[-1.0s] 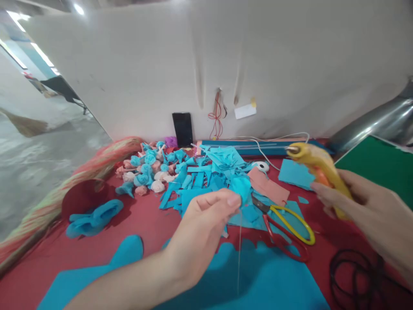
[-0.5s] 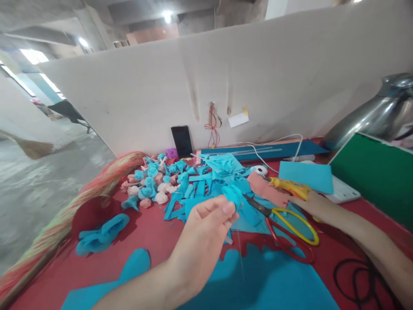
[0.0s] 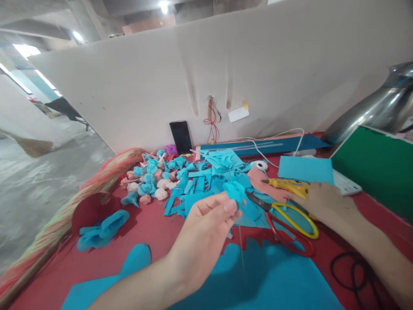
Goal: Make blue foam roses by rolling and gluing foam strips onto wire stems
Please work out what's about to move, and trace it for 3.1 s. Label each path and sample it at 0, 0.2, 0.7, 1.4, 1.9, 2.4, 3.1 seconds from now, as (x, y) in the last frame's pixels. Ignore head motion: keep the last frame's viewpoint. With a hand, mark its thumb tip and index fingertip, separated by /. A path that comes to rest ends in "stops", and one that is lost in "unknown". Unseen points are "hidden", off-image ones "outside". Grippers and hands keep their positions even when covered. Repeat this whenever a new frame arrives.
blue foam rose on wire stem: (236, 195) (236, 196) (247, 206) (255, 215) (258, 218) stops
left hand: (236, 197)/(225, 217) (237, 198)/(225, 222) (250, 213)/(245, 225) (259, 220)/(252, 233) (261, 223)/(255, 233) (260, 224)/(256, 230) (259, 224)/(252, 230)
right hand: (285, 181)/(293, 179) (286, 199)/(278, 201) (254, 212)/(264, 215) (259, 222)/(272, 225) (251, 222)/(266, 221) (255, 228)/(273, 226) (252, 228)/(269, 228)

